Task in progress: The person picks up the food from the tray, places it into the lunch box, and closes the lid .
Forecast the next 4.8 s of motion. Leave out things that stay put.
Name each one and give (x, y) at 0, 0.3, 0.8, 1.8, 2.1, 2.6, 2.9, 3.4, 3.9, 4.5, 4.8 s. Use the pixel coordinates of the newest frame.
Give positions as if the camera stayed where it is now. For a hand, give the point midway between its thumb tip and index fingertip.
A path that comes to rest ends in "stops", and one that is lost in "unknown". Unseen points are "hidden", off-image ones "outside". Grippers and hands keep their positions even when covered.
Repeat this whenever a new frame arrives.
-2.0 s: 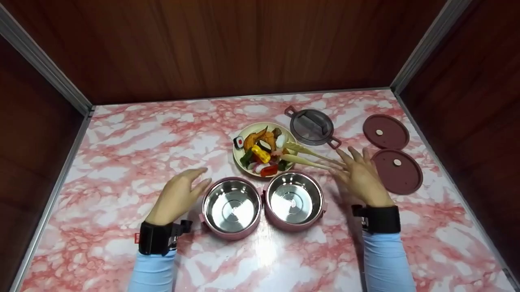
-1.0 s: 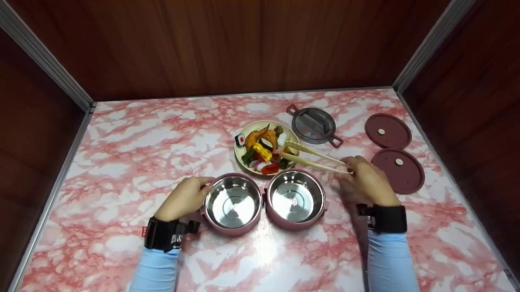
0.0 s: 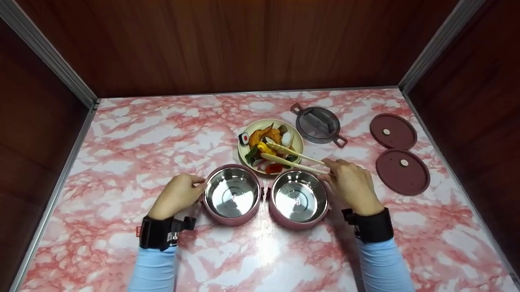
cream plastic tongs: (302, 160) (303, 161) (306, 158) (307, 159) (299, 160) (270, 173) (263, 173) (280, 168) (329, 143) (318, 152) (316, 152)
yellow pepper piece: (265, 149) (266, 150) (272, 147) (271, 147) (258, 147) (230, 174) (229, 179) stops
right hand: (324, 166) (327, 168) (333, 169) (332, 167) (325, 167) (295, 172) (286, 165) (300, 168) (347, 157) (334, 163) (333, 162)

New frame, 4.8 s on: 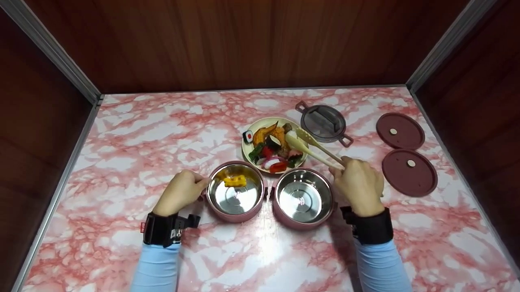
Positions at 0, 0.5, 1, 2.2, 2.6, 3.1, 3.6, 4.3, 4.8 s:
cream plastic tongs: (322, 152) (330, 150) (328, 151) (327, 148) (322, 146) (278, 177) (262, 191) (261, 191) (260, 188)
white rice nigiri sushi: (293, 137) (304, 138) (303, 138) (301, 137) (282, 153) (256, 174) (228, 197) (226, 199) (225, 202)
right hand: (339, 162) (348, 164) (345, 166) (346, 161) (346, 156) (307, 182) (289, 196) (287, 194) (288, 189)

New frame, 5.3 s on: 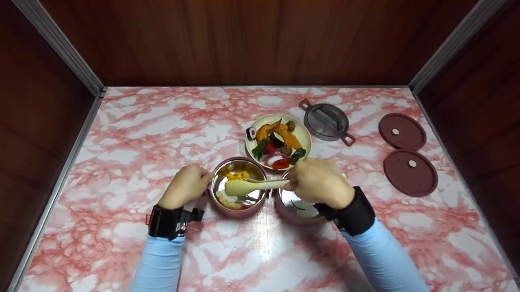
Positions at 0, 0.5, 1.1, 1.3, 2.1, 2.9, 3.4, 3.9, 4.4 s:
cream plastic tongs: (268, 185) (310, 144) (322, 148) (320, 150) (317, 150) (316, 139) (303, 124) (312, 131) (322, 133)
right hand: (295, 187) (338, 152) (345, 154) (342, 155) (338, 154) (338, 141) (328, 125) (341, 132) (346, 130)

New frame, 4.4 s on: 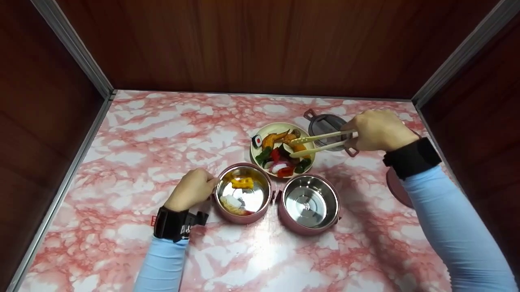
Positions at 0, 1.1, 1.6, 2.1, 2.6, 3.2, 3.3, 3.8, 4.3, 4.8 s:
cream plastic tongs: (327, 143) (317, 157) (315, 160) (320, 154) (325, 150) (297, 182) (297, 184) (283, 190) (280, 190) (277, 174)
dark green zucchini chunk: (286, 151) (286, 151) (286, 153) (289, 148) (291, 146) (253, 184) (251, 189) (256, 197) stops
right hand: (351, 140) (338, 161) (337, 162) (344, 154) (350, 149) (322, 174) (316, 177) (309, 182) (316, 180) (302, 174)

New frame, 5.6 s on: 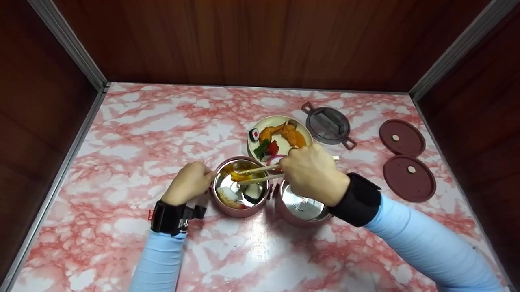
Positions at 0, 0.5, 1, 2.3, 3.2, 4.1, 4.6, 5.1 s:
cream plastic tongs: (271, 172) (293, 148) (328, 140) (319, 156) (313, 155) (321, 155) (315, 155) (319, 154)
red pepper piece: (273, 148) (273, 148) (273, 148) (273, 148) (281, 141) stops
right hand: (304, 170) (309, 149) (349, 148) (335, 160) (330, 159) (340, 156) (332, 161) (337, 158)

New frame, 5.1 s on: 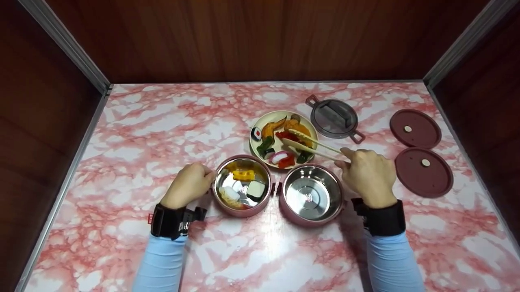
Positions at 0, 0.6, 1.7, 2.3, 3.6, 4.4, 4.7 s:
cream plastic tongs: (323, 150) (327, 150) (286, 181) (276, 189) (313, 149) (290, 126) (287, 126)
red pepper piece: (287, 136) (290, 138) (239, 173) (235, 182) stops
right hand: (342, 153) (347, 155) (312, 184) (300, 194) (336, 153) (316, 124) (310, 126)

